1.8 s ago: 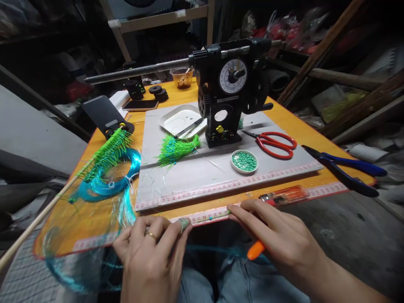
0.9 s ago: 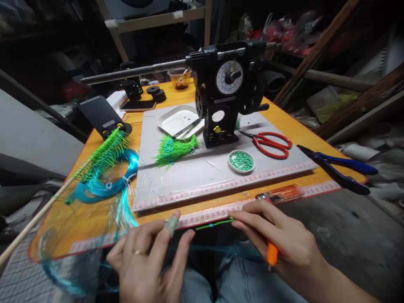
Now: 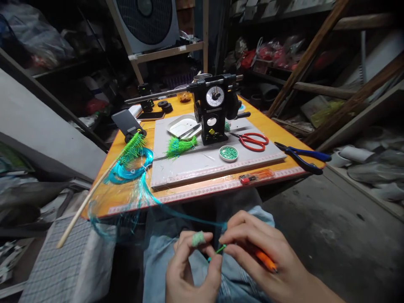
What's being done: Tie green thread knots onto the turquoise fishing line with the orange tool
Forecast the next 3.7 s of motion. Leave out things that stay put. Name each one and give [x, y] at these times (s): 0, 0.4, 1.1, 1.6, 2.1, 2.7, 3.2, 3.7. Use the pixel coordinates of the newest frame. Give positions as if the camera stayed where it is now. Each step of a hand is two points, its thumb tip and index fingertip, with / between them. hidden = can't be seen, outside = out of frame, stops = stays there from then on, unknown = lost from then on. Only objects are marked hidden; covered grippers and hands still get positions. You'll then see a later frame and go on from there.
orange needle tool: [266, 260] [269, 274] [263, 279] [256, 282] [235, 296] [229, 274] stops
short green thread: [218, 252] [221, 259] [217, 263] [206, 270] [196, 263] [135, 259] [69, 243] hidden
left hand: [212, 251]/[214, 241] [209, 259]/[216, 266] [211, 258]/[221, 251] [204, 258]/[215, 263] [196, 258]/[204, 264] [133, 261]/[130, 263] [71, 246]/[71, 244] [107, 216]/[101, 206]
right hand: [231, 244]/[222, 248] [232, 255]/[223, 259] [233, 255]/[223, 260] [229, 257]/[218, 256] [218, 257]/[204, 256] [202, 251]/[197, 257] unknown

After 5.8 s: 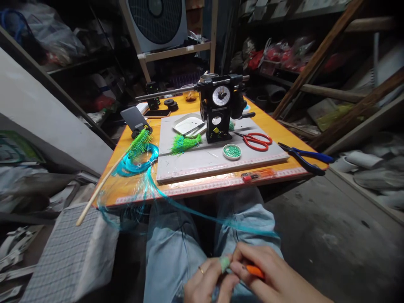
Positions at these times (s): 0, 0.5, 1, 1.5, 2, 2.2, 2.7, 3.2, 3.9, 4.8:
orange needle tool: [254, 271] [192, 151] [190, 160] [228, 267] [255, 242] [260, 233] [264, 238] [255, 246] [267, 227] [261, 262]
short green thread: hidden hidden hidden [205, 215] [219, 222] [233, 221] [239, 242] [235, 250] [222, 245] [224, 241]
orange lighter with red button: [258, 175] [258, 175] [258, 175] [258, 175] [258, 175] [258, 175] [258, 175] [258, 175] [258, 175] [244, 240]
right hand: [236, 272]/[237, 286] [190, 154]/[189, 154] [187, 156]/[183, 159] [221, 237]/[206, 227] [224, 243]/[218, 246] [232, 231]/[230, 239] [237, 240]/[230, 237] [234, 257]/[215, 228] [240, 235]/[227, 206] [244, 217]/[243, 261]

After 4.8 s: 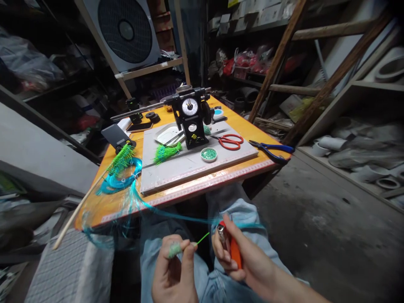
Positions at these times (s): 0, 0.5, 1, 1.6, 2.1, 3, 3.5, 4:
orange needle tool: [235, 252] [233, 259] [235, 200] [222, 268] [240, 220] [229, 232] [228, 232] [234, 238]
short green thread: [203, 239] [205, 242] [202, 241] [199, 243] [213, 209] [212, 224] [211, 227] [220, 225]
orange lighter with red button: [223, 236] [219, 241] [221, 190] [223, 173] stops
left hand: [190, 245]/[184, 246] [194, 248]/[189, 250] [191, 248]/[186, 248] [194, 243]/[194, 245] [199, 240]/[197, 246] [206, 243]/[202, 256] [209, 246]/[204, 257] [203, 246]/[202, 254]
right hand: [220, 214]/[221, 254] [213, 222]/[217, 261] [223, 193]/[214, 180] [212, 242]/[199, 237] [215, 222]/[213, 220] [207, 237]/[206, 234] [206, 238]/[206, 236] [206, 239]/[208, 237]

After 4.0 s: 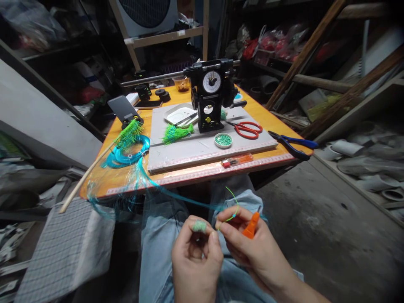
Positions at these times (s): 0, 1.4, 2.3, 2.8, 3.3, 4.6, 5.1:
orange needle tool: [251, 226] [245, 239] [249, 241] [248, 244] [255, 232] [238, 169] [226, 130]
short green thread: [235, 211] [222, 228] [235, 219] [234, 221] [227, 226] hidden [204, 208]
left hand: [215, 229]/[214, 237] [208, 242]/[209, 245] unknown
right hand: [220, 223]/[220, 221] [216, 231]/[217, 239] [218, 232]/[217, 238] [216, 235]/[213, 241] [223, 222]/[210, 223] [220, 171]/[214, 172] [222, 135]/[224, 139]

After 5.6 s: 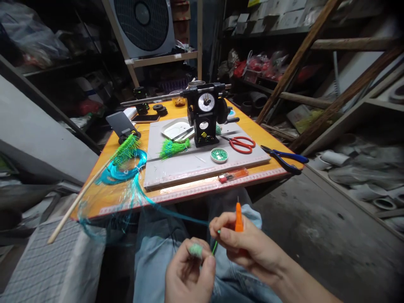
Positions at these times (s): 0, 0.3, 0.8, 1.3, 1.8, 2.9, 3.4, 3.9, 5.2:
orange needle tool: [239, 219] [239, 227] [238, 230] [244, 239] [256, 239] [241, 237] [242, 246] [259, 255] [260, 268]
short green thread: [215, 244] [218, 250] [217, 251] [214, 252] [208, 255] [202, 255] [202, 254] [199, 249] [213, 241]
small green bead: [219, 232] [221, 240] [220, 242] [215, 250] hidden hidden hidden hidden hidden
left hand: [211, 252]/[211, 266] [214, 258]/[214, 273] [215, 259]/[214, 272] [215, 254]/[210, 263] [207, 252]/[207, 252] [212, 254]/[195, 236] [203, 254]/[191, 234] [195, 251]/[182, 235] [200, 248]/[204, 247]
right hand: [216, 232]/[213, 235] [219, 239]/[216, 241] [219, 243]/[216, 244] [215, 259]/[210, 254] [226, 254]/[225, 254] [209, 257]/[216, 240] [205, 251]/[207, 250] [228, 244]/[221, 257] [239, 241]/[226, 239]

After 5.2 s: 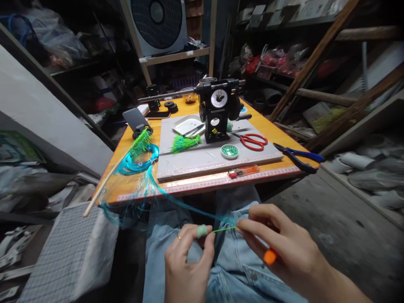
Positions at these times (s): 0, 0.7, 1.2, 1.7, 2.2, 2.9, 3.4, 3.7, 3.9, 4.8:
orange needle tool: [270, 257] [254, 246] [252, 245] [253, 250] [247, 261] [223, 246] [223, 238] [236, 264] [235, 265] [223, 234]
short green thread: [223, 230] [220, 234] [222, 242] [214, 239] [215, 240] [213, 237] [214, 236] [210, 234] [213, 235] [216, 233]
left hand: [211, 235]/[215, 234] [217, 243]/[226, 246] [213, 242]/[219, 249] [213, 233]/[210, 243] [213, 230]/[210, 238] [215, 232]/[208, 238] [214, 235]/[209, 242] [205, 229]/[204, 239] [207, 230]/[206, 242] [216, 234]/[210, 240]
right hand: [249, 232]/[236, 229] [229, 240]/[224, 249] [228, 242]/[223, 243] [224, 246]/[221, 252] [213, 266]/[223, 281] [228, 262]/[213, 254] [223, 241]/[214, 238] [209, 279]/[207, 273] [206, 277]/[207, 285] [225, 246]/[211, 239]

